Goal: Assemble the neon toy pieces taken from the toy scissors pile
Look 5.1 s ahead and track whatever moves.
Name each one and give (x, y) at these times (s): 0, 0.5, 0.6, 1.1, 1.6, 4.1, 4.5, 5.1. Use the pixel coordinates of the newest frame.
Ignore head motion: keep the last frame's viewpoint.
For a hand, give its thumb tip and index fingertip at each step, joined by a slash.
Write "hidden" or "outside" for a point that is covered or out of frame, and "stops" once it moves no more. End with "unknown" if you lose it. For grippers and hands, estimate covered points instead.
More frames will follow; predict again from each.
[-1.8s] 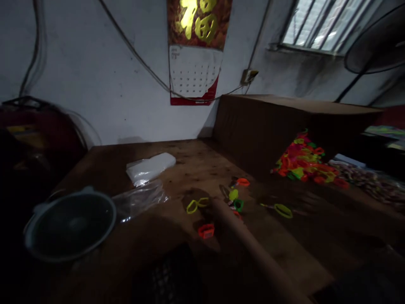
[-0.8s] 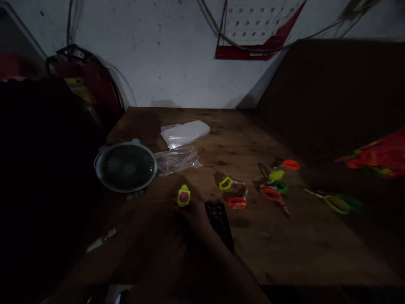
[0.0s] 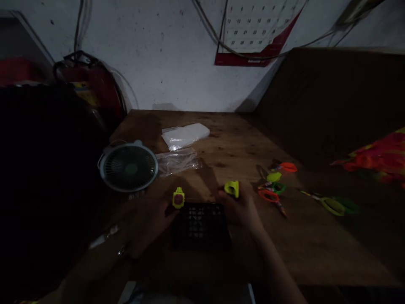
yellow toy watch pen: (232, 188) (182, 220) (180, 221) (173, 220) (175, 220) (174, 216) stops
orange toy watch pen: (237, 203) (237, 203) (237, 203) (237, 203) (233, 196) (171, 239) stops
orange toy watch pen: (268, 195) (268, 195) (268, 195) (268, 195) (268, 195) (256, 194) (194, 191) (182, 191)
right hand: (218, 194)/(220, 190) (177, 224)/(177, 221) (176, 225)/(175, 225) (200, 218)/(196, 205) (230, 204)/(226, 202) (241, 201)/(243, 197) (182, 201)/(184, 196) (181, 198)/(177, 196)

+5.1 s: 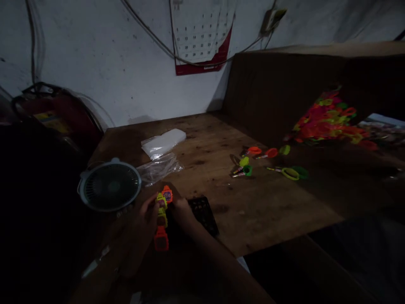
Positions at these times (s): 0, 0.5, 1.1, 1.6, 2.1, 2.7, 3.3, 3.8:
yellow toy watch pen: (161, 220) (165, 219) (166, 220) (165, 218) (167, 220) (169, 222) (170, 219) (169, 217)
orange toy watch pen: (161, 241) (166, 239) (167, 242) (170, 242) (171, 239) (171, 240) (174, 238) (169, 237)
green toy watch pen: (247, 171) (247, 171) (242, 170) (185, 208) (184, 204) (185, 208) (174, 208) (178, 207)
left hand: (158, 202)/(156, 195) (166, 196)/(170, 186) (166, 197)/(170, 188) (164, 218)/(163, 205) (170, 228)/(168, 215) (171, 228)/(168, 215) (168, 220)/(168, 204) (166, 204)/(159, 195)
right hand: (167, 201)/(163, 200) (204, 181)/(201, 172) (248, 181)/(245, 174) (201, 211)/(195, 206) (197, 209)/(192, 206) (178, 216)/(178, 213) (174, 220)/(168, 219) (221, 162)/(222, 163)

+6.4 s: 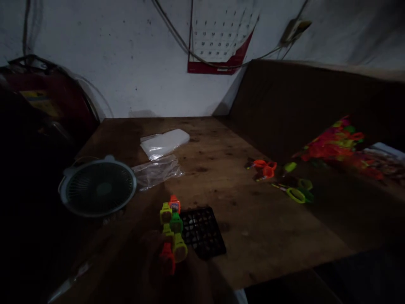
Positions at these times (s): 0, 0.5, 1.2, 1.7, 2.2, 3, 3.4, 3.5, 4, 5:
orange toy watch pen: (168, 257) (172, 261) (179, 269) (179, 269) (179, 269) (179, 269) (179, 269) (179, 269) hidden hidden
orange toy watch pen: (175, 204) (175, 204) (175, 204) (177, 205) (178, 206) (179, 204) (190, 210) stops
yellow toy watch pen: (180, 249) (181, 251) (181, 251) (186, 258) (185, 256) (185, 256) (185, 255) (185, 255) (186, 261) (184, 256)
yellow toy watch pen: (296, 195) (296, 195) (275, 202) (215, 210) (195, 212) (189, 214) (196, 219) stops
orange toy watch pen: (268, 172) (268, 172) (268, 172) (268, 172) (268, 172) (305, 185) (251, 190) (240, 217) (199, 242) (201, 244)
orange toy watch pen: (259, 164) (259, 164) (259, 164) (259, 164) (259, 164) (259, 164) (259, 164) (259, 164) (259, 164) (232, 208)
right hand: (171, 257)/(167, 258) (260, 190)/(260, 182) (282, 231)/(276, 222) (221, 215)/(215, 208) (181, 223)/(181, 219) (271, 181)/(272, 178) (236, 197)/(239, 188) (215, 218)/(215, 211) (187, 241)/(183, 242) unknown

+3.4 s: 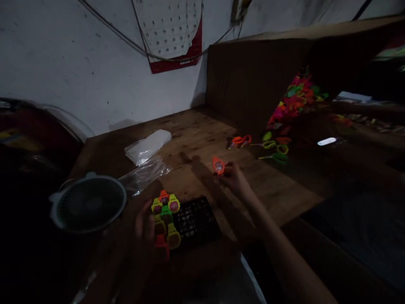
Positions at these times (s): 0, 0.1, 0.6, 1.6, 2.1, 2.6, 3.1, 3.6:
orange toy watch pen: (218, 166) (207, 191) (180, 222) (178, 221) (176, 223) (174, 223) (177, 220) (174, 226)
orange toy watch pen: (237, 140) (237, 140) (237, 140) (218, 186) (202, 224) (191, 231) (176, 236) (176, 237)
yellow toy watch pen: hidden hidden hidden hidden hidden hidden (216, 153) (207, 166)
left hand: (152, 215)/(152, 199) (156, 217)/(159, 204) (167, 231)/(173, 228) (172, 223)/(172, 211) (168, 230)/(170, 213) (167, 233)/(173, 220) (182, 238)/(175, 215) (178, 238)/(174, 220)
right hand: (217, 176)/(219, 168) (199, 200)/(199, 194) (177, 226)/(175, 228) unknown

